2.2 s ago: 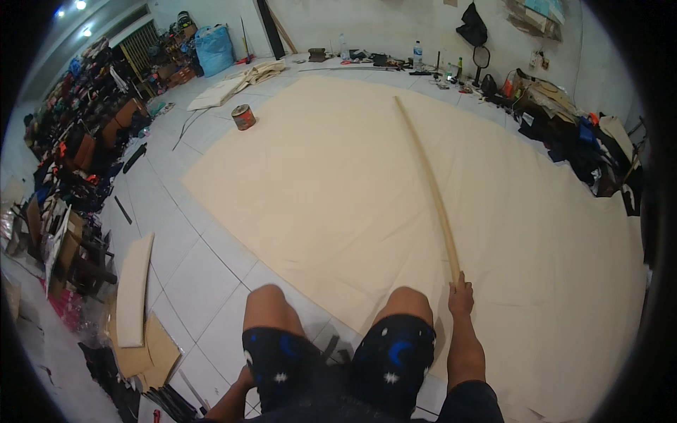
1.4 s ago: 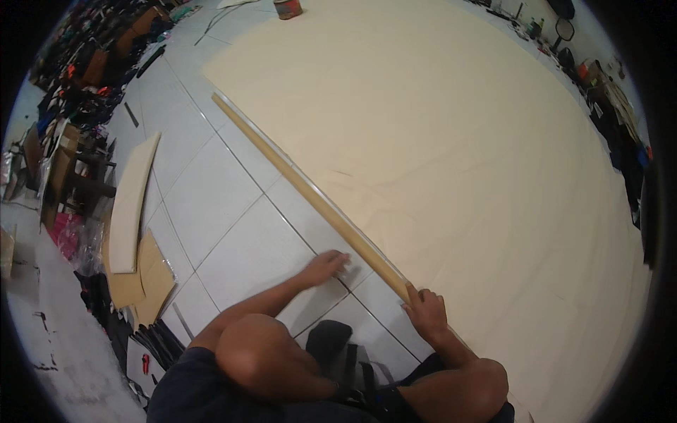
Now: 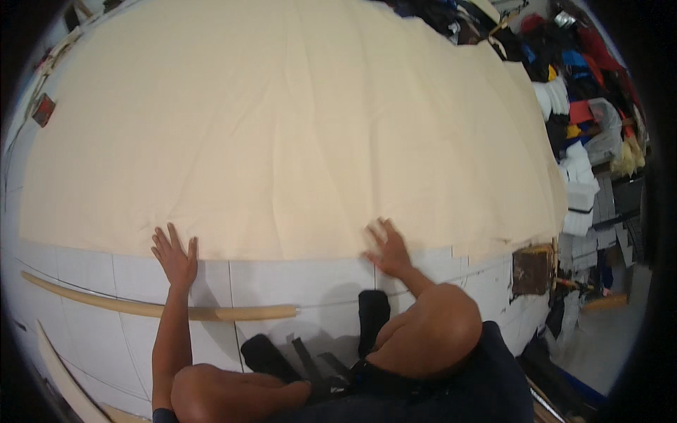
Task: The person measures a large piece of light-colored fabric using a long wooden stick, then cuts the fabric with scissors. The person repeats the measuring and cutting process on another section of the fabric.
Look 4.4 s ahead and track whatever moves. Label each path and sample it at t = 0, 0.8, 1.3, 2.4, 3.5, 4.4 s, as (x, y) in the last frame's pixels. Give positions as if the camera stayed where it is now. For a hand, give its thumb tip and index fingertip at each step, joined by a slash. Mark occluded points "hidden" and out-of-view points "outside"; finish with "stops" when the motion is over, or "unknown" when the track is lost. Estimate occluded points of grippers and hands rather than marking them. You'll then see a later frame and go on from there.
large cream fabric sheet: (301, 127) (263, 118) (246, 122) (295, 148) (295, 148) (347, 168)
large black scissors: hidden hidden hidden hidden (427, 296) (388, 281)
left hand: (192, 240)/(168, 224) (180, 239)/(185, 246) (189, 242)/(192, 245) (136, 290)/(125, 279) (355, 262)/(360, 254) (361, 255)/(361, 249)
right hand: (365, 255)/(370, 228) (369, 248)/(375, 227) (377, 249)/(381, 229) (422, 291)/(422, 290) (384, 330)/(381, 338) (399, 347)/(390, 357)

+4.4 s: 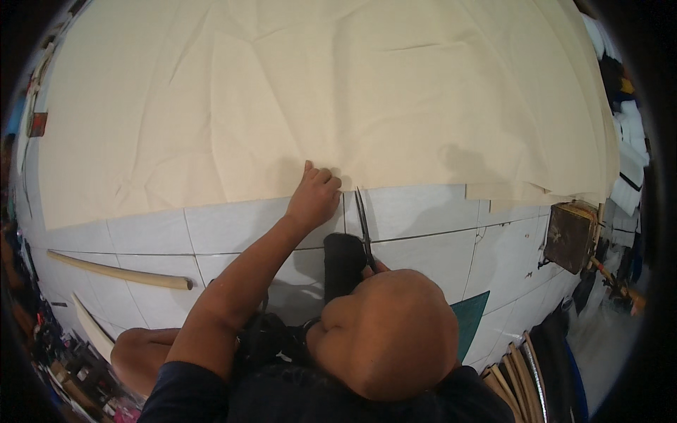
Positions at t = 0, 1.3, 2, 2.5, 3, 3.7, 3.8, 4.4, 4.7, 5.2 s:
large cream fabric sheet: (312, 85) (316, 82) (304, 78) (307, 72) (308, 61) (314, 56) (313, 56) (317, 50) (315, 47) (314, 40)
large black scissors: (365, 233) (345, 212) (346, 202) (348, 195) (344, 182) (345, 162) (344, 157) (345, 135) (343, 122) (335, 98)
left hand: (336, 193)/(337, 185) (335, 190)/(335, 188) (336, 195)/(336, 191) (335, 194)/(336, 189) (329, 205)/(337, 189) (323, 216)/(329, 190) (322, 216)/(329, 190) (324, 219)/(331, 188) stops
right hand: (357, 324)/(353, 328) (338, 255)/(340, 256) (339, 227)/(342, 238) (339, 220)/(343, 235) (336, 206)/(339, 222) (334, 180)/(339, 198) (334, 176)/(340, 194) (332, 152)/(343, 173) (330, 138)/(341, 159) (323, 109)/(334, 134)

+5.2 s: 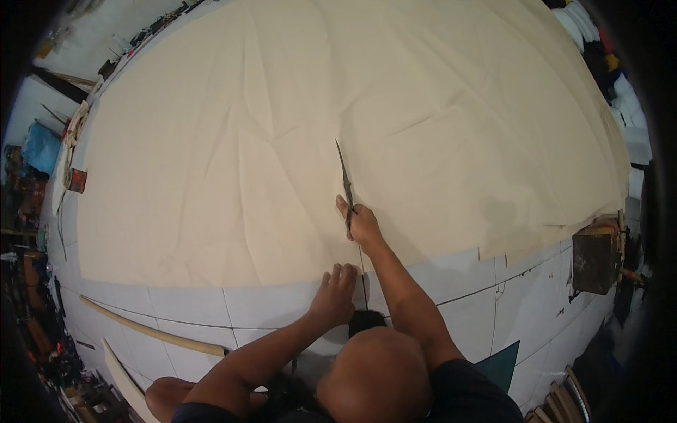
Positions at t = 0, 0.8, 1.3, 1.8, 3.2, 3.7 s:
large cream fabric sheet: (323, 135) (318, 122) (314, 121) (321, 127) stops
large black scissors: (347, 189) (346, 175) (343, 161) (341, 143) (335, 99) (330, 81)
left hand: (346, 301)/(352, 270) (366, 299)/(367, 260) (365, 296)/(368, 263) (364, 296)/(368, 266) (372, 303)/(368, 272) (375, 308)/(369, 271)
right hand: (337, 201)/(350, 221) (335, 189)/(348, 207) (336, 163)/(343, 185) (333, 147)/(342, 170) (323, 99)/(332, 120) (322, 82)/(330, 102)

